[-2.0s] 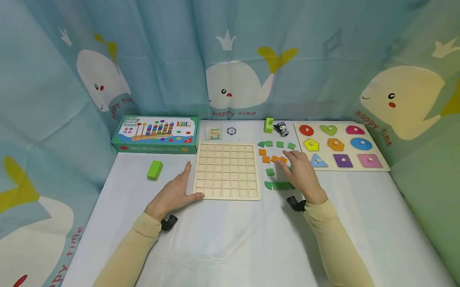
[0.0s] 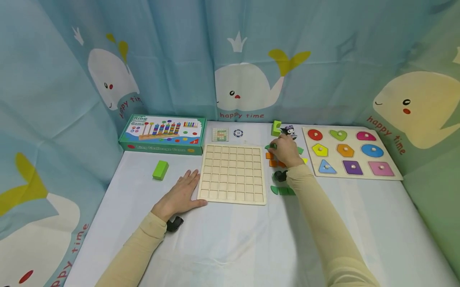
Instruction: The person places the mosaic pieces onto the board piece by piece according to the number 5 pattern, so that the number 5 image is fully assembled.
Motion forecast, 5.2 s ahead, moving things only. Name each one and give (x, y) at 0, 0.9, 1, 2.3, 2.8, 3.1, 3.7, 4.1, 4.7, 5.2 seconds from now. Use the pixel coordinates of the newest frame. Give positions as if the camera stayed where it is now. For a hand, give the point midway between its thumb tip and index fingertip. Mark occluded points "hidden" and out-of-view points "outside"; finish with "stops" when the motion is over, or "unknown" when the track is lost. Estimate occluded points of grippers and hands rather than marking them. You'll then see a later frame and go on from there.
green quarter-circle tile: (268, 147) (250, 147) (248, 148) (226, 156) stops
right hand: (280, 148) (261, 148) (259, 148) (236, 156) (235, 157) (234, 157) (238, 152) (264, 149) (283, 152) (278, 155)

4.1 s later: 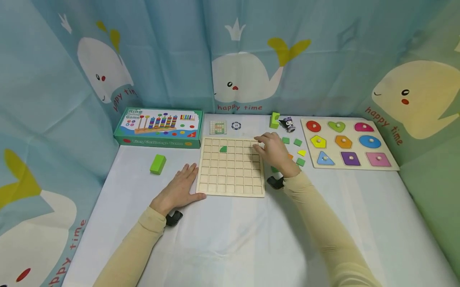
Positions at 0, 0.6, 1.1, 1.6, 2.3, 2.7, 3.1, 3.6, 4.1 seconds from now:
orange square tile: (268, 148) (268, 148) (268, 148) (267, 148) (266, 147) (264, 145) (253, 145) (241, 149) (230, 151)
right hand: (263, 143) (281, 145) (277, 148) (276, 148) (276, 147) (274, 146) (262, 145) (250, 150) (238, 153)

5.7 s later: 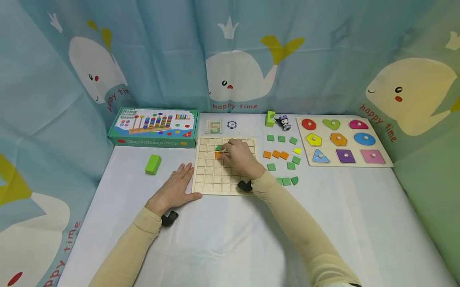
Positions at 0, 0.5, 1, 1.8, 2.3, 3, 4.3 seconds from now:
orange square tile: (267, 155) (267, 155) (267, 154) (263, 152) (253, 150) (229, 157) (218, 162)
right hand: (230, 153) (257, 150) (276, 156) (273, 153) (262, 151) (238, 158) (227, 164)

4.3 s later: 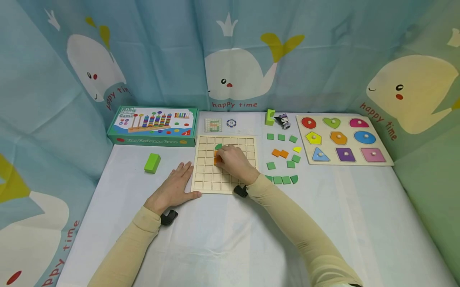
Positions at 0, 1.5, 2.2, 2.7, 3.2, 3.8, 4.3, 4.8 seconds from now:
green square tile: (270, 136) (270, 136) (270, 136) (264, 135) (247, 137) (230, 145) (226, 147) (227, 146)
right hand: (226, 163) (275, 136) (280, 138) (274, 136) (256, 138) (240, 146) (235, 147) (234, 147)

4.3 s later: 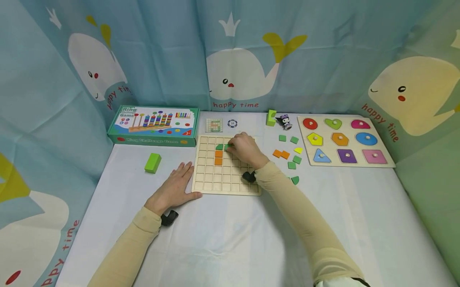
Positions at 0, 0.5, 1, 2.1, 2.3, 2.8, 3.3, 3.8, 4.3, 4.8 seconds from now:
green square tile: (282, 138) (282, 138) (282, 138) (282, 138) (282, 137) (281, 135) (273, 133) (256, 138) (240, 146) (236, 147)
right hand: (236, 147) (235, 147) (247, 142) (292, 138) (292, 138) (291, 137) (281, 135) (264, 139) (249, 147) (244, 147)

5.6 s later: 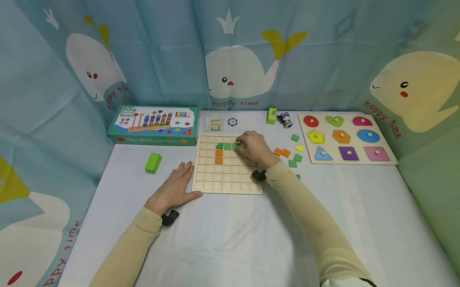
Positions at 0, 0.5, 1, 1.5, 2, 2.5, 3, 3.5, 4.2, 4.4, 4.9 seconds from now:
green square tile: (295, 138) (295, 138) (295, 138) (294, 137) (291, 136) (272, 135) (255, 139) (244, 145) stops
right hand: (245, 145) (272, 136) (300, 135) (304, 138) (301, 136) (281, 136) (263, 141) (253, 145) (251, 147) (250, 147) (265, 139)

